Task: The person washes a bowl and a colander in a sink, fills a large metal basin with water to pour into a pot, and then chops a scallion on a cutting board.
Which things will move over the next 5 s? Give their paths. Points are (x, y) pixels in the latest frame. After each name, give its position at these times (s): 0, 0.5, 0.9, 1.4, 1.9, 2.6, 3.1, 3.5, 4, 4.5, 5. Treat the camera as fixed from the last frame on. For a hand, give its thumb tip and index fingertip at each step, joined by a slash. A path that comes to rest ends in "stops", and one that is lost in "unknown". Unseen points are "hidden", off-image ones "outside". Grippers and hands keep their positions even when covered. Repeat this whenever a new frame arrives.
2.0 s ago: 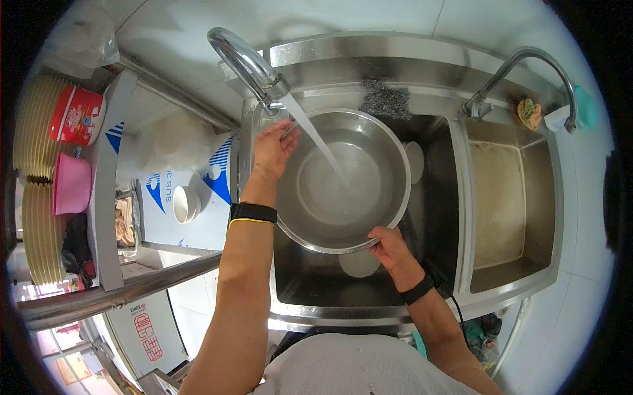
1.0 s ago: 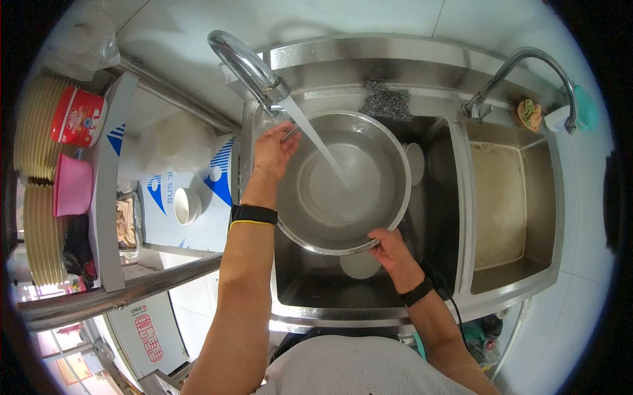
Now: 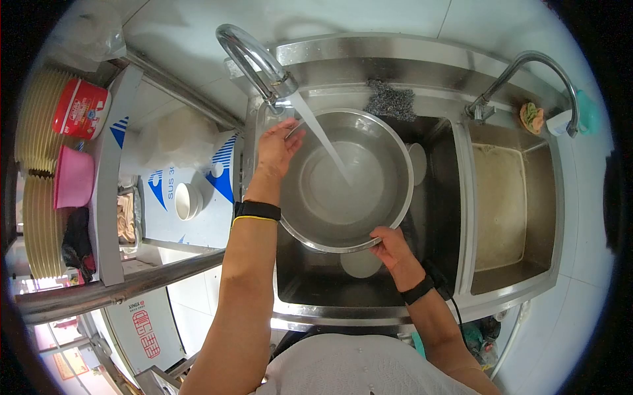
large stainless steel basin: (342, 180) (343, 180) (343, 180) (341, 179) (343, 180) (373, 269) outside outside outside outside hidden
chrome faucet lever: (294, 129) (294, 129) (294, 130) (270, 94) hidden hidden hidden hidden hidden hidden hidden
left hand: (287, 128)/(293, 122) (288, 127)/(292, 122) (286, 128)/(292, 122) (279, 104)/(282, 93) (302, 116)/(297, 102) (295, 192)/(306, 179) outside outside outside unknown
right hand: (373, 232)/(374, 223) (373, 232)/(373, 223) (373, 231)/(373, 223) (373, 232)/(373, 224) (373, 231)/(374, 222) (401, 328)/(412, 304) outside outside outside outside outside

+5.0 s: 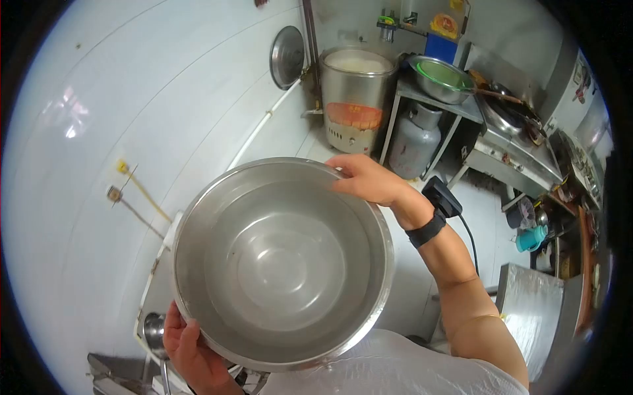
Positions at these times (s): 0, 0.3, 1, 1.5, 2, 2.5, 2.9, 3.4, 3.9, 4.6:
large stainless steel basin: (283, 263) (349, 147) (392, 63) (381, 45) (416, 49) (450, 63) (447, 59) (442, 57) (447, 67) (447, 58)
left hand: (197, 323)/(189, 290) (279, 169)/(271, 154) (360, 52)/(357, 51) (353, 33)/(348, 34) (395, 40)/(388, 40) (430, 38)/(425, 38) (433, 33)/(428, 28) (435, 30)/(428, 22) (412, 44)/(407, 40) (383, 93)/(379, 93)
right hand: (337, 188)/(324, 178) (393, 117)/(383, 112) (411, 58)/(406, 57) (402, 46)/(400, 48) (438, 46)/(435, 46) (467, 69)/(466, 71) (466, 73)/(463, 76) (464, 82)/(460, 82) (456, 84)/(453, 83) (443, 76)/(435, 74)

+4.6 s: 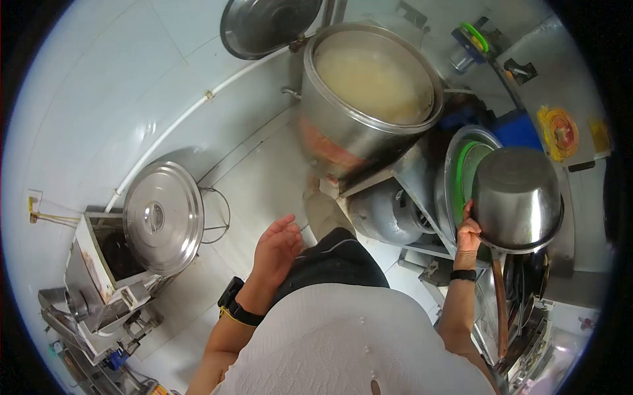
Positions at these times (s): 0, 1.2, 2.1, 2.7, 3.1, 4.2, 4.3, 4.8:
large stainless steel basin: (516, 199) (144, 213) hidden hidden hidden hidden hidden hidden
left hand: (291, 232)/(292, 219) (217, 352)/(211, 348) outside (346, 338)/(340, 338) (391, 367)/(388, 367) outside outside outside
right hand: (481, 215)/(473, 200) (191, 204)/(186, 197) (140, 340)/(141, 339) (254, 393)/(252, 392) outside outside outside outside

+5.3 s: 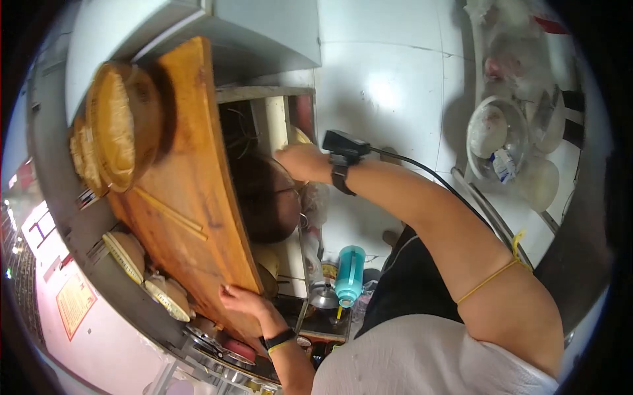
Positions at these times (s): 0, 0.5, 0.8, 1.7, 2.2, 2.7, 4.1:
bunch of thin scallion stalks: hidden hidden hidden (248, 319) (231, 350) (217, 326) (219, 295)
thick scallion stalk: hidden hidden hidden (264, 233) (270, 308) (294, 304) (170, 154)
left hand: (228, 285)/(221, 286) (227, 288)/(222, 286) (226, 289)/(224, 286) (254, 304)/(248, 294) (221, 348)/(234, 348) (209, 325)/(217, 324) (229, 295)/(227, 298)
right hand: (291, 167)/(288, 164) (246, 143)/(243, 138) (244, 156)/(239, 152) (297, 319)/(289, 307) (296, 365)/(292, 367) (316, 338)/(316, 338) (449, 218)/(447, 215)

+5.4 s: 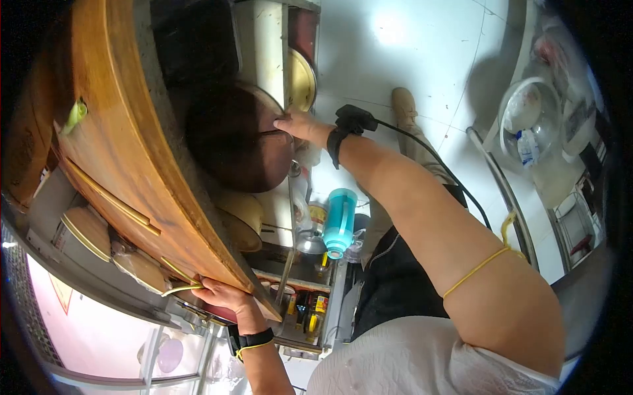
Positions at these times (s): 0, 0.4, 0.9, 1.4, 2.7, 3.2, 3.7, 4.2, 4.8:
bunch of thin scallion stalks: (190, 286) (193, 286) (193, 287) (197, 285) (194, 286) (199, 303) (316, 351) (278, 362) (339, 356)
single thin scallion stalk: hidden hidden hidden hidden (498, 326) (431, 338) (339, 356) (321, 367) hidden
round dark wooden cutting board: (239, 136) (244, 138) (262, 135) (277, 193) stops
cleaver with wooden handle: (247, 137) (252, 140) (268, 139) (284, 157) stops
left hand: (202, 279)/(198, 274) (203, 280)/(198, 274) (202, 279)/(197, 275) (204, 282)/(197, 278) (203, 286)/(201, 288) (207, 305)/(206, 300) (320, 354)/(333, 349) (273, 363)/(286, 362) outside/(340, 387)
right hand: (273, 126)/(286, 119) (287, 135)/(296, 128) (296, 122)/(295, 106) (228, 64)/(225, 56) (502, 328)/(488, 322) (439, 342)/(433, 337) (343, 361)/(353, 353) (352, 374)/(358, 362) (350, 324)/(358, 304)

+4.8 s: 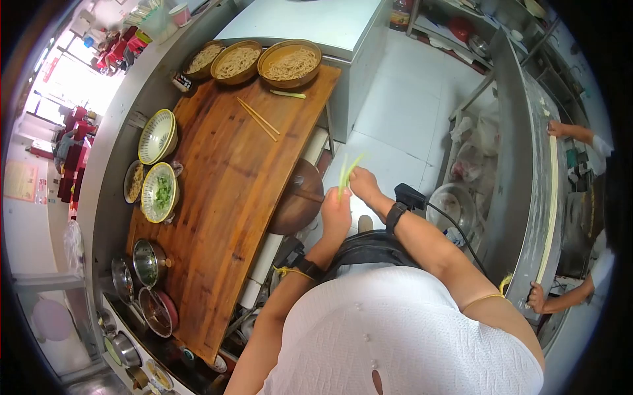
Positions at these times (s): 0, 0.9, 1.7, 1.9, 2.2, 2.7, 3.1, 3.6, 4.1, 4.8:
bunch of thin scallion stalks: (342, 190) (296, 167) (218, 245) (269, 304) (380, 357) (379, 360) (308, 342) (296, 272) hidden hidden
thin scallion leaf scrap: hidden hidden (328, 193) (330, 211) (304, 277) hidden hidden hidden hidden hidden
left hand: (344, 189)/(345, 194) (298, 161)/(303, 171) (221, 243)/(228, 239) (274, 305)/(280, 306) (376, 354)/(377, 351) (377, 357)/(381, 354) (309, 337)/(313, 335) (297, 267)/(301, 267) (285, 245)/(288, 246) (279, 232)/(283, 231)
right hand: (348, 173)/(349, 177) (325, 212)/(336, 217) (343, 198)/(347, 204) (346, 209)/(349, 210) (307, 272)/(313, 268) (292, 338)/(291, 332) (353, 218)/(351, 215) (327, 183)/(332, 179) (330, 188)/(326, 184) (343, 175)/(341, 176)

